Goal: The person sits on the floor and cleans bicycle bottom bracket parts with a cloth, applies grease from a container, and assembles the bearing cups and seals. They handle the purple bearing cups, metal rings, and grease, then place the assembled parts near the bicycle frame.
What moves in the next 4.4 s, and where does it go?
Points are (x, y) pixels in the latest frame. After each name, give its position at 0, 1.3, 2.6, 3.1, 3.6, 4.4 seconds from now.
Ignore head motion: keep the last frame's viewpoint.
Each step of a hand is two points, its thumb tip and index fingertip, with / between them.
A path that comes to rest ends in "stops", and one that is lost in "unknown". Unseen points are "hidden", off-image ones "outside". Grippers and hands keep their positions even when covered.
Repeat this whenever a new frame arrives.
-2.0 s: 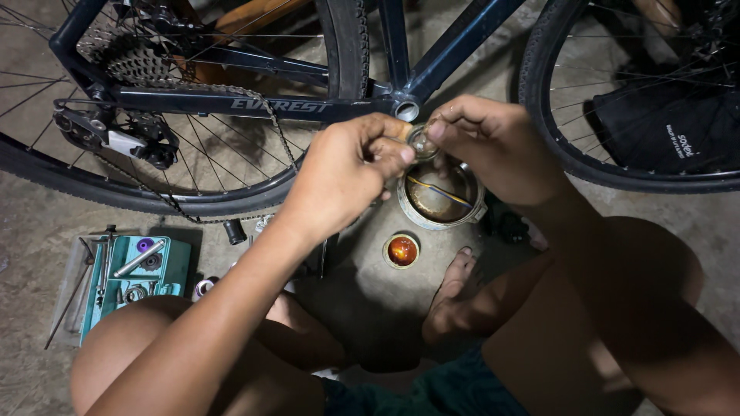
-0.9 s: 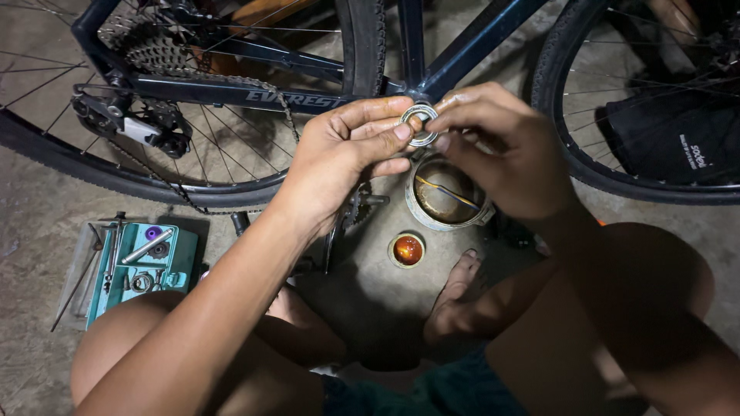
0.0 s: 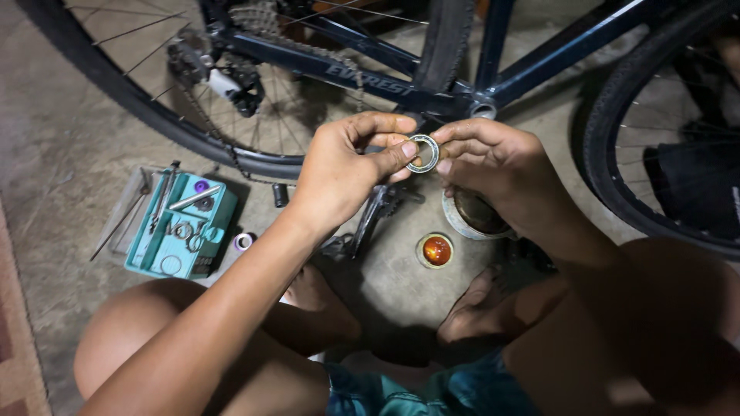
steel ring bearing: (421, 154) (178, 190) (267, 224) (281, 220) (284, 203) (298, 197)
left hand: (412, 150)/(414, 125) (149, 195)/(158, 198) (132, 201)/(126, 186) (213, 210)/(227, 199) (272, 235)/(253, 212) (285, 217)/(265, 197)
right hand: (444, 167)/(434, 143) (200, 186)/(199, 183) (271, 221)/(272, 220) (285, 216)/(288, 215) (287, 202)/(291, 204) (305, 195)/(304, 196)

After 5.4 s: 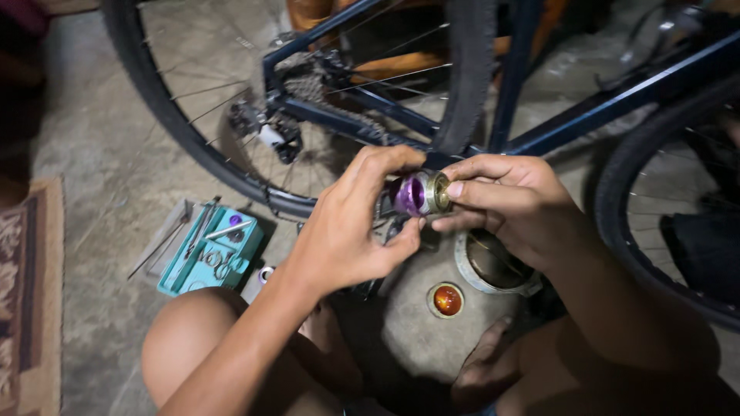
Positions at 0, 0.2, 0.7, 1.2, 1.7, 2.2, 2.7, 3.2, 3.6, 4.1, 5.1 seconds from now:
steel ring bearing: (438, 193) (474, 196) (525, 207) (504, 202) (474, 183) (464, 181) (468, 189) (467, 190) (466, 199) stops
purple bearing cup: (410, 194) (450, 201) (501, 208) (484, 203) (461, 186) (456, 185) (460, 188) (462, 187) (461, 189) (458, 190) (462, 197)
left hand: (416, 225)/(411, 152) (458, 230)/(456, 163) (505, 235)/(507, 174) (495, 233)/(481, 168) (449, 202)/(446, 156) (455, 210)/(454, 154) (457, 202)/(460, 154) (453, 200)/(458, 154) (450, 199)/(463, 155) (448, 196)/(463, 155) (466, 216)/(468, 153)
right hand: (460, 185)/(441, 181) (497, 193)/(477, 186) (527, 203)/(514, 188) (518, 204)/(513, 183) (492, 196)/(491, 170) (491, 202)/(489, 170) (495, 202)/(482, 179) (494, 204)/(487, 174) (491, 209)/(490, 176) (479, 210)/(483, 177) (488, 217)/(482, 178)

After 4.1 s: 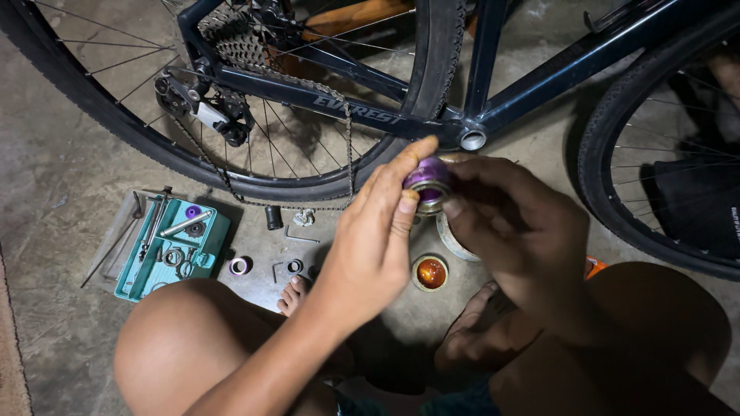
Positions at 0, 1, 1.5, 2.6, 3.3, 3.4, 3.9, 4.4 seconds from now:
steel ring bearing: (428, 196) (435, 194) (432, 199) (424, 245) (434, 235) (436, 224) (419, 212) (412, 231)
purple bearing cup: (428, 181) (435, 188) (432, 181) (425, 227) (433, 216) (435, 210) (417, 213) (410, 232)
left hand: (414, 193)/(427, 144) (436, 216)/(433, 141) (417, 195)/(422, 155) (415, 259)/(417, 212) (421, 238)/(421, 199) (429, 228)/(418, 180) (416, 249)/(411, 180) (417, 271)/(406, 202)
right hand: (450, 209)/(453, 167) (463, 213)/(455, 165) (466, 221)/(463, 161) (448, 262)/(444, 209) (468, 237)/(446, 198) (468, 219)/(446, 194) (457, 203)/(431, 193) (450, 219)/(414, 221)

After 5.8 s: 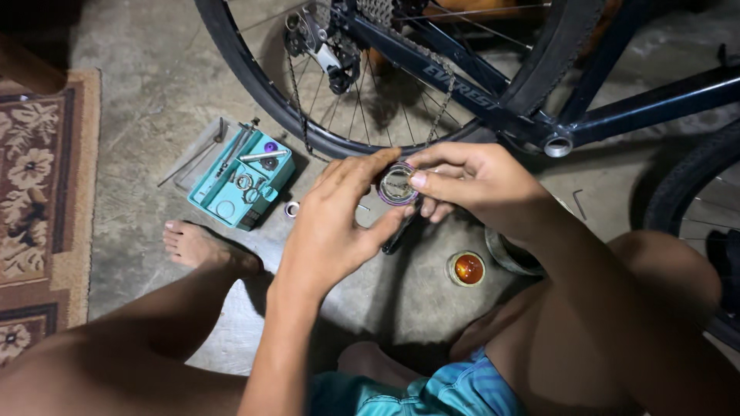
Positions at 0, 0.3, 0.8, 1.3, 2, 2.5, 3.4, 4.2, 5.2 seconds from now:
steel ring bearing: (399, 184) (419, 202) (406, 205) (364, 229) (373, 260) (375, 262) (373, 264) hidden (386, 265)
purple bearing cup: (398, 186) (418, 203) (405, 207) (363, 232) (373, 262) (375, 265) (373, 265) hidden (390, 264)
left hand: (404, 213)/(393, 154) (422, 231)/(419, 175) (413, 232)/(405, 180) (355, 225)/(357, 225) (365, 259)/(366, 253) (366, 262)/(367, 256) (362, 258)/(363, 254) (399, 258)/(390, 250) (597, 280)/(607, 265)
right hand: (418, 180)/(405, 169) (440, 203)/(432, 193) (423, 208)/(415, 196) (374, 227)/(370, 224) (378, 261)/(377, 257) (379, 262)/(378, 259) (384, 266)/(380, 261) (442, 235)/(444, 230) outside

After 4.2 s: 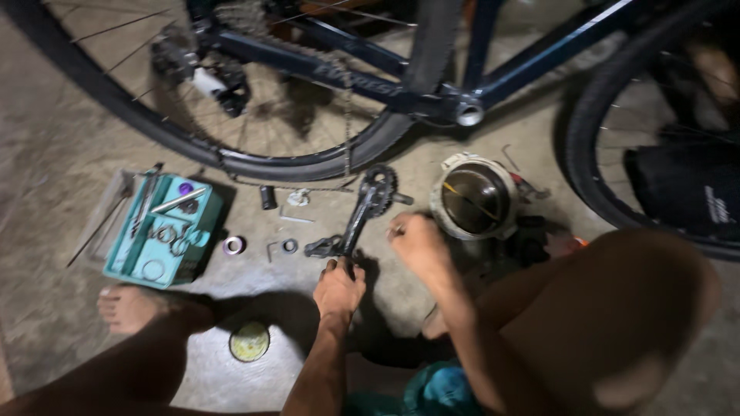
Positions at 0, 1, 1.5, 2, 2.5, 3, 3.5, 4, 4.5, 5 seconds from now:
white wipe: hidden hidden hidden hidden hidden hidden hidden hidden (640, 223) (628, 145)
orange wipes packet: (567, 245) (567, 245) (567, 245) (567, 245) (567, 245) (567, 245) (567, 245) (567, 245) (625, 246) (623, 220)
left hand: (358, 267)/(348, 260) (545, 238)/(552, 220) (527, 261)/(536, 247) (503, 267)/(508, 254) (487, 271)/(489, 259) (530, 248)/(531, 241) (549, 234)/(551, 226) (549, 233)/(551, 227) (549, 231)/(554, 224) (615, 154)/(614, 141)
right hand: (391, 234)/(393, 227) outside (604, 286)/(604, 283) (548, 298)/(552, 297) (551, 245)/(559, 241) (539, 241)/(544, 243) (543, 235)/(546, 233) (543, 229)/(548, 233) (671, 223)/(665, 218) (649, 181)/(635, 173)

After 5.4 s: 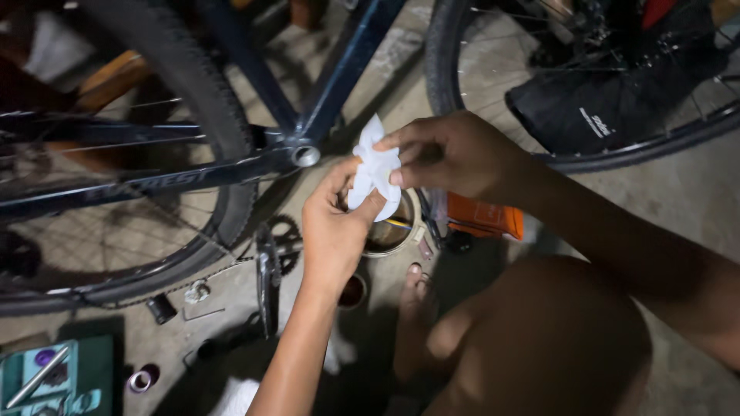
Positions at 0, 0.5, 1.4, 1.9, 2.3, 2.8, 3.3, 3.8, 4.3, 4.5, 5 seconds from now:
white wipe: (375, 171) (305, 223) (303, 279) (285, 275) (247, 280) (255, 303) (262, 290) (249, 293) (236, 307) (235, 349) (265, 306)
left hand: (386, 192)/(373, 162) (294, 248)/(294, 222) (292, 286)/(278, 242) (271, 292)/(245, 247) (248, 278)/(223, 232) (184, 334)/(224, 247) (142, 330)/(230, 251) (262, 308)/(291, 277) (202, 295)/(221, 273) (212, 328)/(220, 312) (241, 315)/(213, 268)
right hand: (400, 185)/(380, 153) (331, 212)/(319, 208) (285, 213)/(250, 256) (271, 226)/(245, 275) (266, 324)/(236, 249) (279, 299)/(259, 294) (288, 297)/(250, 278) (269, 330)/(229, 247) (273, 356)/(237, 313) (300, 365)/(272, 312) (267, 293)/(250, 259)

